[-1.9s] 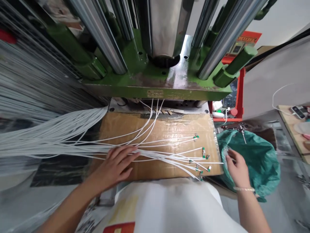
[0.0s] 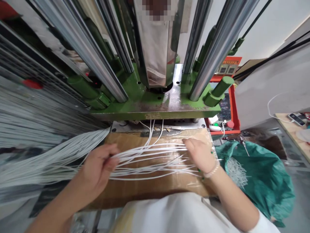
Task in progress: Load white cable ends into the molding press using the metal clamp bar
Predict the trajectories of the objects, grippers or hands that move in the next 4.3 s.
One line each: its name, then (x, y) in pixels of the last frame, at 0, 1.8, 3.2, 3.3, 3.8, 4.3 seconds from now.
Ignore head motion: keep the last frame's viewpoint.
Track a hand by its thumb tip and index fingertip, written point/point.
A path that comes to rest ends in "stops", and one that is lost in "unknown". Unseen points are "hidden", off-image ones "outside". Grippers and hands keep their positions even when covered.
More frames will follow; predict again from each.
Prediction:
metal clamp bar with pegs: (164, 129) (177, 135) (174, 135) stops
bunch of white cables with green tips: (153, 150) (159, 159) (159, 158) (160, 159) (159, 162) (160, 155)
right hand: (184, 147)/(179, 144) (182, 152)/(175, 143) (179, 142)/(173, 139) stops

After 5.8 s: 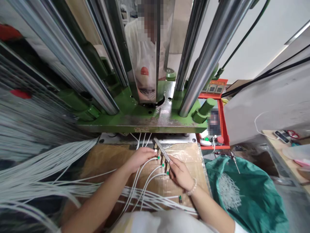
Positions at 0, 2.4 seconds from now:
metal clamp bar with pegs: (163, 151) (169, 166)
bunch of white cables: (143, 140) (100, 183)
left hand: (159, 153)/(157, 155) (106, 162)/(116, 165)
right hand: (169, 161)/(163, 155) (162, 140)/(160, 137)

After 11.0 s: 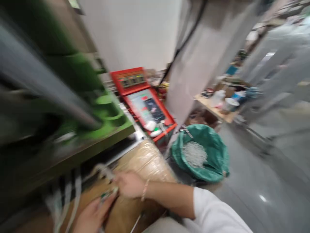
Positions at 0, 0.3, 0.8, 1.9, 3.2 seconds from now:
metal clamp bar with pegs: hidden (104, 180) (106, 178) (107, 188) (107, 188)

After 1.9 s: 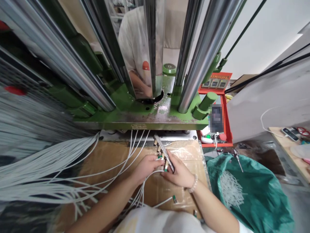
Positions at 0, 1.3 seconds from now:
left hand: (166, 161)/(164, 166) (160, 154)/(158, 160)

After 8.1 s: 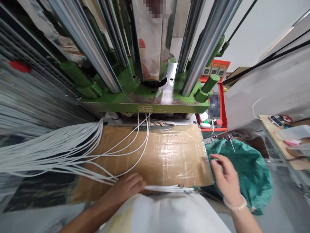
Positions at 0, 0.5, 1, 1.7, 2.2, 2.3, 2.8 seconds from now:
metal clamp bar with pegs: (161, 126) (161, 126) (161, 126) (170, 136) (171, 129) stops
bunch of white cables with green tips: (165, 189) (150, 170) (157, 159) (151, 156) stops
left hand: (145, 184)/(148, 185) (167, 162)/(163, 169) (174, 151)/(169, 156) (166, 141)/(164, 145) (173, 143)/(166, 148) (173, 143)/(166, 147) (176, 147)/(168, 150)
right hand: (211, 164)/(209, 156) (172, 154)/(170, 152) (181, 134)/(172, 121) (177, 149)/(172, 144) (174, 141)/(170, 139) (174, 140)/(170, 140) (174, 137)/(169, 136)

